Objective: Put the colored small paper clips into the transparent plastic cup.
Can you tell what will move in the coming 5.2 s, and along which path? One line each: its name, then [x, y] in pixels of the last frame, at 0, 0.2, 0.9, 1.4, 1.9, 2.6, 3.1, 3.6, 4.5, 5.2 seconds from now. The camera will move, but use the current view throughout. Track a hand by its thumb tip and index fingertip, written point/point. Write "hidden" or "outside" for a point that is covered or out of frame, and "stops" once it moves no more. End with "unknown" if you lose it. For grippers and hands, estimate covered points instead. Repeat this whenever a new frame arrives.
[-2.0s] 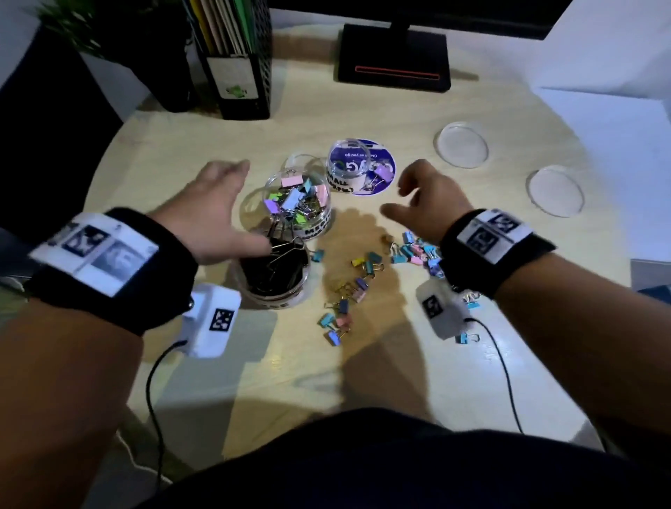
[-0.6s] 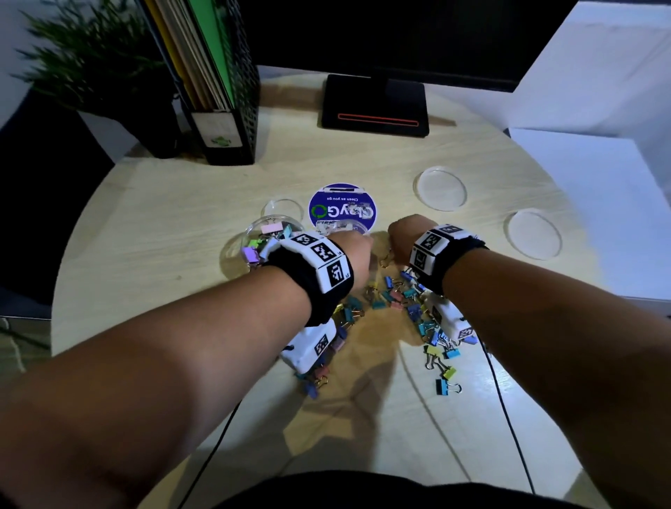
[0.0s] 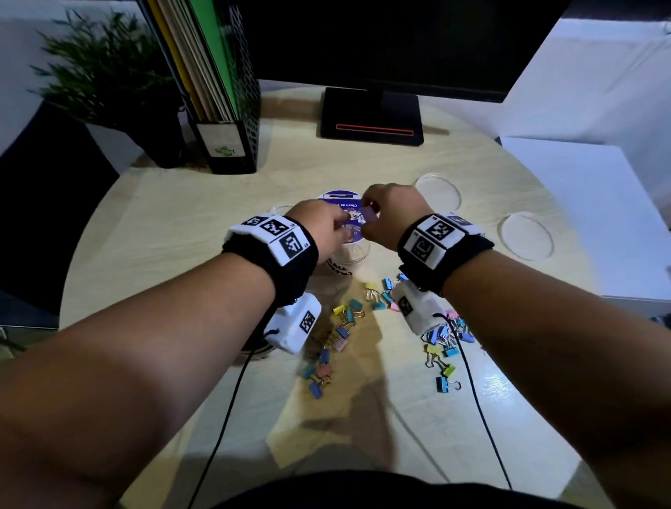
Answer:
small transparent plastic cup: [347, 253] [344, 256] [341, 254] [353, 271] [387, 358] stops
left hand: [352, 225]/[348, 215] [324, 217]/[321, 223] [277, 244]/[276, 245] [334, 241]/[340, 231] [377, 329]/[385, 319] [329, 385]/[342, 363] [323, 374]/[336, 366] [334, 378]/[345, 379] [402, 353]/[396, 346] [339, 380]/[339, 354]
right hand: [366, 218]/[365, 209] [342, 228]/[340, 198] [347, 268]/[345, 261] [369, 285]/[369, 282] [411, 400]/[408, 390] [445, 390]/[437, 383] [442, 382]/[443, 382] [397, 368]/[400, 345] [447, 368]/[442, 356] [419, 377]/[420, 367]

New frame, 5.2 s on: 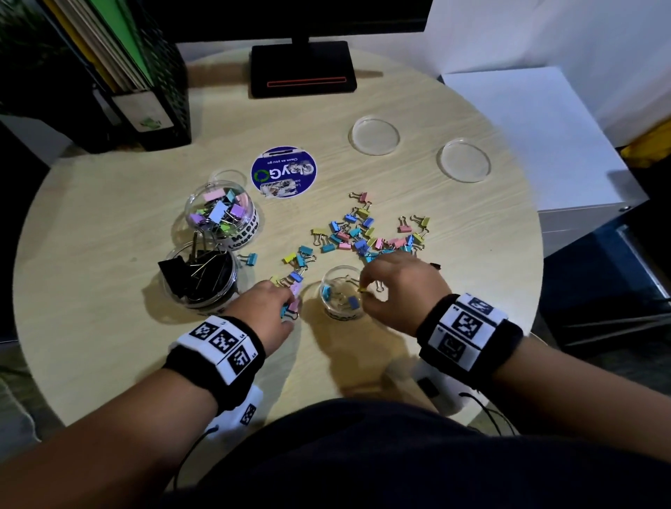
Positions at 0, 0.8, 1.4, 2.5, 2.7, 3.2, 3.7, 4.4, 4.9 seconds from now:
small transparent plastic cup: [343, 293] [343, 293] [343, 293] [343, 293] [343, 293] [343, 293] [343, 293] [343, 293] [356, 284]
left hand: [296, 318]/[295, 296] [309, 298]/[309, 285] [319, 285]/[318, 268] [310, 284]/[305, 278] [310, 284]/[305, 280] [312, 291]/[309, 282] [316, 300]/[312, 287] [329, 277]/[322, 273] [362, 312]/[345, 257]
right hand: [364, 298]/[363, 288] [403, 282]/[401, 272] [347, 285]/[351, 277] [428, 267]/[426, 271] [401, 264]/[399, 264] [366, 264]/[361, 254] [414, 260]/[406, 255] [424, 260]/[420, 268] [389, 273]/[379, 270]

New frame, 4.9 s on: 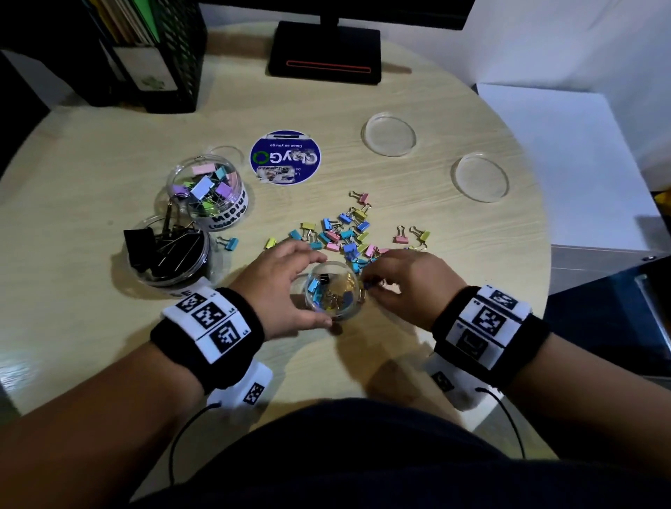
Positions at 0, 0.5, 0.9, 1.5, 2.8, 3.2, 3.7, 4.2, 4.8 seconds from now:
left hand: [332, 323]/[326, 260] [292, 259]/[295, 246] [271, 276]/[277, 244] [270, 282]/[276, 272] [331, 281]/[341, 267] [339, 318]/[329, 259] [337, 304]/[336, 245] [344, 295]/[334, 250] [252, 270]/[255, 249]
right hand: [371, 285]/[361, 280] [381, 255]/[375, 249] [392, 259]/[391, 252] [386, 255]/[382, 257] [416, 260]/[418, 250] [415, 260]/[418, 254] [340, 290]/[347, 272] [412, 271]/[408, 265] [380, 250]/[381, 247]

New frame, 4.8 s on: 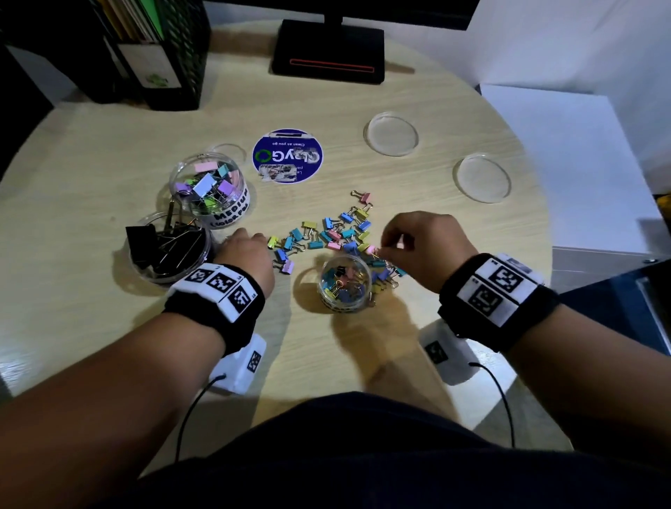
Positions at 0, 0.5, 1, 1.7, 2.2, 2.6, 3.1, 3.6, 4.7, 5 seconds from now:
left hand: [254, 267]/[256, 247] [255, 268]/[266, 256] [252, 270]/[263, 262] [334, 285]/[337, 272] [289, 290]/[288, 268] [301, 294]/[300, 286] [297, 291]/[304, 270] [305, 258]/[308, 251] [253, 296]/[272, 278] [257, 288]/[270, 288]
right hand: [381, 249]/[383, 246] [403, 237]/[410, 235] [430, 248]/[423, 245] [365, 266]/[366, 258] [393, 268]/[390, 254] [402, 276]/[398, 277] [360, 270]/[358, 266] [395, 280]/[393, 276] [346, 266]/[352, 260] [399, 258]/[392, 245]

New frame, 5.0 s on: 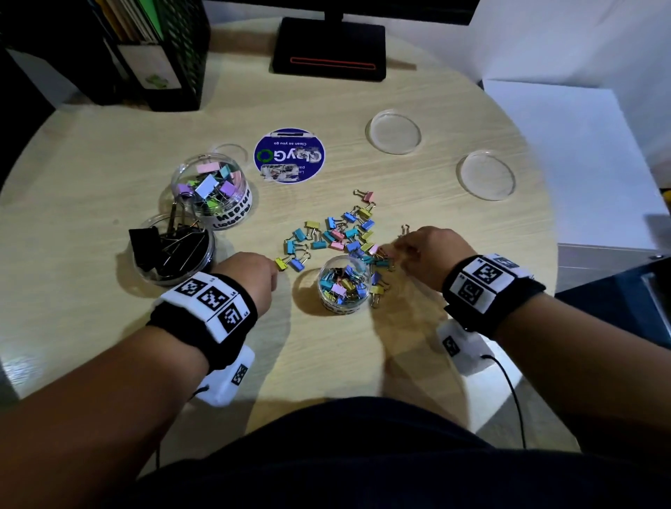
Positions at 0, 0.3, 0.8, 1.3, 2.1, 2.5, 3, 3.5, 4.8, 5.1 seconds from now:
left hand: [261, 289]/[274, 288] [270, 283]/[283, 284] [332, 253]/[336, 249] [342, 306]/[342, 249] [298, 276]/[298, 257] [299, 277]/[292, 270] [295, 266]/[296, 251] [354, 302]/[353, 266] [294, 284]/[301, 275] [293, 273]/[294, 259]
right hand: [403, 258]/[395, 244] [388, 264]/[379, 245] [395, 261]/[402, 250] [358, 271]/[368, 262] [412, 243]/[410, 244] [408, 260]/[411, 261] [418, 263]/[414, 262] [415, 263]/[407, 262] [388, 293]/[374, 283] [372, 265]/[372, 265]

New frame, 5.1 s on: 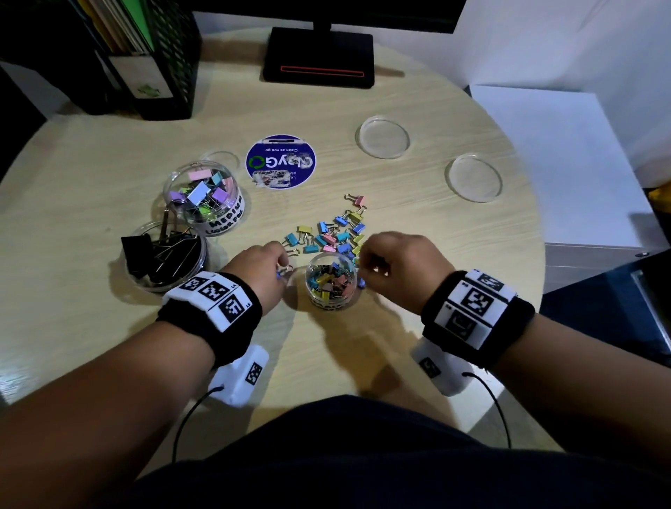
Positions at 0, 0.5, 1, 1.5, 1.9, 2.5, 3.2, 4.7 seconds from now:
left hand: [286, 278]/[286, 263] [326, 275]/[321, 262] [340, 298]/[329, 240] [344, 296]/[332, 241] [284, 255]/[284, 233] [296, 274]/[292, 266] [352, 300]/[346, 249] [293, 267]/[295, 256]
right hand: [363, 268]/[363, 268] [378, 268]/[369, 262] [363, 282]/[365, 273] [343, 262]/[347, 254] [370, 260]/[361, 249] [386, 268]/[383, 264] [391, 254]/[390, 250] [347, 266]/[356, 258]

